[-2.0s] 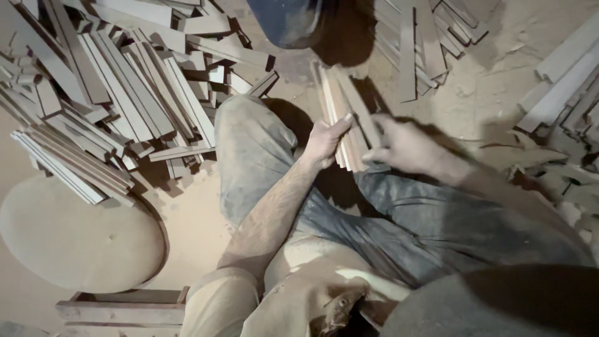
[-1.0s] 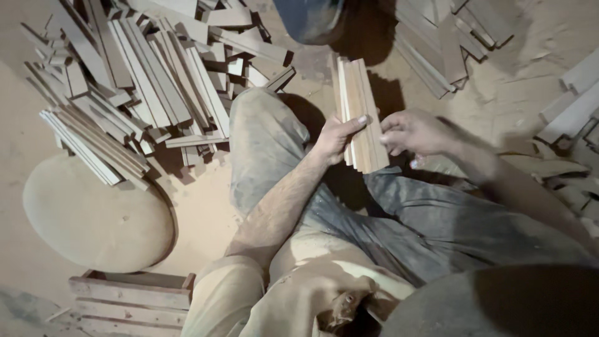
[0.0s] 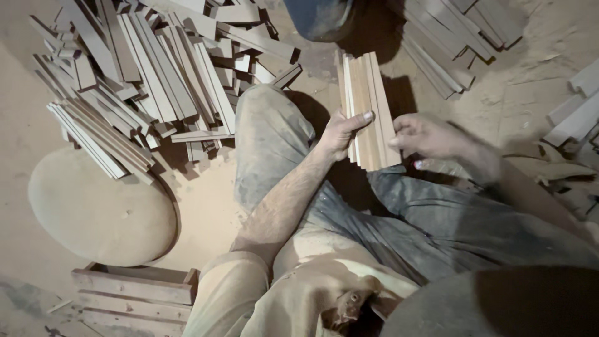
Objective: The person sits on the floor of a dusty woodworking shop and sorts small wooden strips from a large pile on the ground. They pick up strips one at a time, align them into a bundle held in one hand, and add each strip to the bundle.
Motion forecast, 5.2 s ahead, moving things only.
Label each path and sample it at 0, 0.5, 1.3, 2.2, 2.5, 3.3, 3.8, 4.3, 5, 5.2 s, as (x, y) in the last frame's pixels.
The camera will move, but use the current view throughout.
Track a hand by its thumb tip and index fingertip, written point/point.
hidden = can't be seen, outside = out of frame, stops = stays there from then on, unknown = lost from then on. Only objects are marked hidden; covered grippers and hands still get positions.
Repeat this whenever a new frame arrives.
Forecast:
bundle of wooden strips: (369, 110) (365, 112) (70, 83) (95, 105) stops
bundle of wooden strips: hidden hidden hidden (416, 66) (383, 85) (361, 96) (359, 102) (364, 100) (355, 104) (356, 106)
wooden strip: hidden hidden hidden hidden hidden (407, 73) (406, 69) (378, 93) (363, 104) hidden
wooden strip: hidden hidden hidden hidden hidden hidden hidden (405, 67) (398, 77) (366, 105)
left hand: (369, 115)/(374, 108) (361, 114)/(365, 96) (118, 76)/(43, 67) (375, 119)/(368, 111) (375, 113)/(370, 107) (350, 98)/(371, 100) (354, 101)/(367, 101) (360, 98)/(373, 101) (360, 103)/(370, 102) (364, 106)/(372, 104)
right hand: (393, 142)/(389, 139) (369, 152)/(360, 113) (387, 109)/(389, 89) (420, 102)/(437, 94) (394, 121)/(399, 116) (382, 129)/(376, 117) (403, 102)/(422, 84) (395, 123)/(393, 118) (399, 114)/(405, 109) (386, 126)/(390, 120)

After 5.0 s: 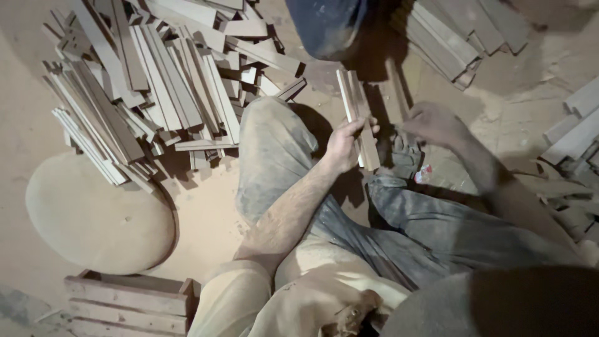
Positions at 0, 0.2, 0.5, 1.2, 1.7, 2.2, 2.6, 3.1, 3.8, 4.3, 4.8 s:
bundle of wooden strips: (357, 119) (357, 121) (356, 125) (366, 126) (358, 129) (368, 134) (371, 137) (360, 127) (363, 123) (372, 135) (369, 137)
wooden strip: (400, 94) (367, 120) (368, 127) hidden hidden hidden hidden hidden hidden hidden hidden
wooden strip: hidden hidden hidden hidden (433, 131) (374, 141) (377, 143) hidden hidden hidden hidden
wooden strip: hidden hidden hidden hidden hidden hidden (442, 54) (388, 113) (378, 122) (382, 141) (380, 143)
left hand: (361, 118)/(372, 117) (365, 121)/(374, 119) (361, 123)/(369, 123) (365, 127)/(374, 126) (362, 121)/(371, 125) (372, 134)/(385, 136) (369, 138)/(383, 133) (365, 127)/(378, 122) (372, 132)/(375, 117) (374, 152)/(386, 130) (371, 149)/(384, 129)
right hand: (400, 129)/(406, 125) (387, 141)/(391, 136) (434, 71)/(447, 56) (414, 80)/(428, 64) (472, 114)/(464, 106) (422, 76)/(419, 69) (448, 84)/(459, 62) (394, 165)/(411, 133) (378, 175)/(386, 132) (434, 95)/(441, 82) (443, 84)/(447, 76)

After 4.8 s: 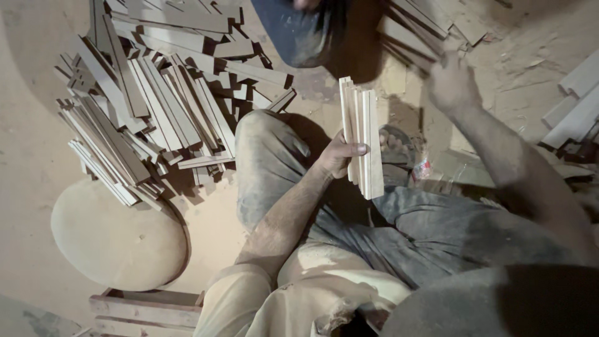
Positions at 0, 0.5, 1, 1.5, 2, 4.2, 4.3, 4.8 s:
bundle of wooden strips: (362, 138) (363, 136) (362, 135) (369, 140) (363, 139) (98, 159) stops
wooden strip: hidden (407, 63) (474, 113) (378, 142) (374, 142) hidden hidden hidden
left hand: (365, 149)/(376, 128) (369, 146)/(377, 131) (368, 138)/(380, 128) (368, 143)/(382, 129) (366, 143)/(378, 130) (366, 160)/(358, 148) (367, 158)/(358, 146) (368, 143)/(364, 140)
right hand: (432, 79)/(436, 70) (418, 102)/(430, 85) (492, 64)/(492, 63) (388, 101)/(384, 95) (415, 85)/(408, 76) unknown

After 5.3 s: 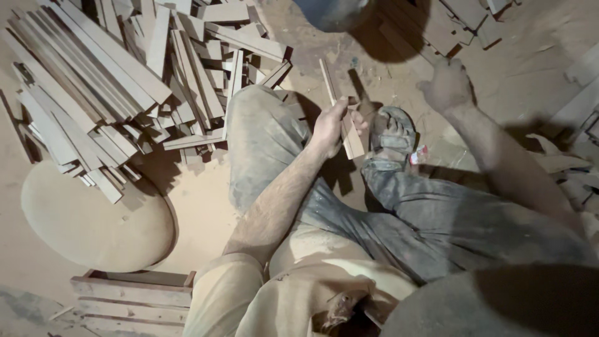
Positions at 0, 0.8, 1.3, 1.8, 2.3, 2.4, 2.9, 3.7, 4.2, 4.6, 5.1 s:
bundle of wooden strips: (342, 110) (344, 107) (346, 108) (344, 106) (346, 105) (346, 104) (349, 104) (349, 103) (354, 103) (357, 106) (352, 109)
wooden strip: hidden hidden hidden hidden hidden hidden (371, 94) (359, 102) hidden hidden hidden
wooden strip: hidden hidden hidden hidden hidden hidden hidden hidden (419, 69) (367, 102) (362, 108)
left hand: (344, 100)/(357, 103) (336, 92)/(358, 100) (341, 93)/(363, 101) (341, 91)/(357, 99) (346, 92)/(360, 100) (345, 91)/(359, 98) (352, 96)/(362, 96) (351, 101)/(365, 103) (356, 106)/(369, 107) (362, 112)/(371, 108) (358, 108)/(366, 106)
right hand: (415, 84)/(434, 75) (397, 94)/(405, 86) (385, 123)/(385, 109) (425, 53)/(439, 37) (391, 99)/(395, 83) (430, 44)/(441, 22) (395, 122)/(393, 114) (405, 73)/(411, 59) (429, 77)/(423, 71) (379, 123)/(382, 120) (428, 84)/(440, 72)

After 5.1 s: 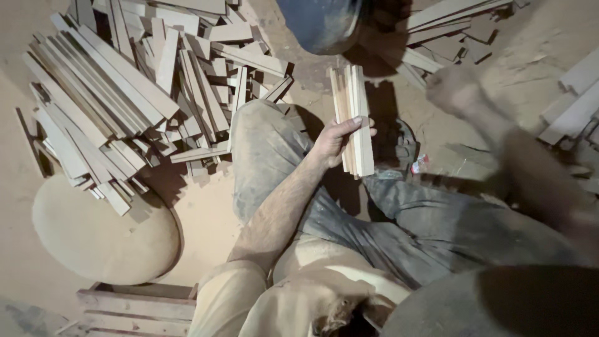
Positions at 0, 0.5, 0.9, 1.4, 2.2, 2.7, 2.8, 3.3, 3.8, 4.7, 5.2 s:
bundle of wooden strips: (352, 121) (353, 119) (357, 119) (354, 127) (358, 120) (355, 112) (352, 111) (360, 104) (360, 106) (345, 88) (347, 99)
wooden strip: hidden (408, 69) (466, 107) (363, 128) hidden hidden hidden hidden hidden hidden hidden
left hand: (358, 120)/(366, 118) (359, 120)/(365, 114) (362, 122)/(370, 116) (354, 127)/(369, 122) (361, 125)/(371, 114) (359, 117)/(370, 105) (358, 116)/(368, 103) (362, 112)/(366, 98) (364, 103)/(371, 99) (344, 83)/(345, 67) (254, 99)/(242, 87)
right hand: (426, 96)/(438, 84) (420, 87)/(432, 75) (492, 88)/(492, 73) (402, 66)/(407, 54) (373, 166)/(380, 128) (371, 152)/(357, 122) (366, 155)/(352, 125) (370, 146)/(366, 112) (373, 132)/(361, 110) (354, 129)/(338, 110) (359, 133)/(340, 81)

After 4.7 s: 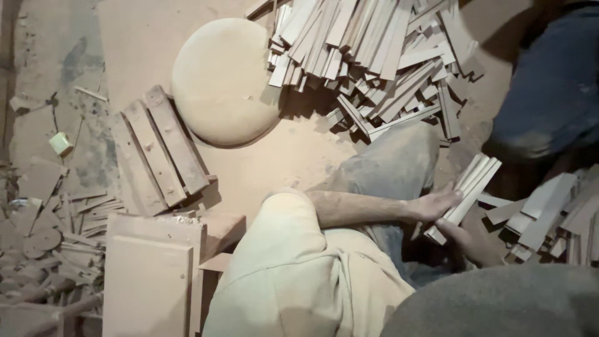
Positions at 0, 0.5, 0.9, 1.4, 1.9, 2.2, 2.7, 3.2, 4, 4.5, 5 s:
bundle of wooden strips: (463, 197) (461, 203) (454, 205) (433, 191) (296, 45) (323, 24) (317, 36) stops
bundle of wooden strips: hidden hidden hidden hidden hidden hidden (532, 210) (413, 189) (423, 201) (430, 209) (436, 214)
wooden strip: hidden hidden hidden hidden hidden hidden hidden hidden hidden (466, 225) (438, 216)
left hand: (468, 193)/(466, 187) (417, 138)/(413, 124) (358, 98)/(342, 88) (433, 209)/(423, 178) (317, 41)/(300, 17) (331, 53)/(319, 27) (442, 235)/(436, 237) (419, 189)/(423, 197) (428, 193)/(431, 206) (430, 198)/(438, 217) (433, 204)/(437, 225)
right hand: (439, 224)/(440, 203) (441, 229)/(463, 190) (437, 231)/(447, 197) (430, 230)/(448, 187) (482, 253)/(498, 237) (502, 262)/(528, 255) (500, 229)/(510, 235) (444, 225)/(449, 222) (447, 225)/(455, 228) (459, 255)/(453, 250) (485, 246)/(511, 245)

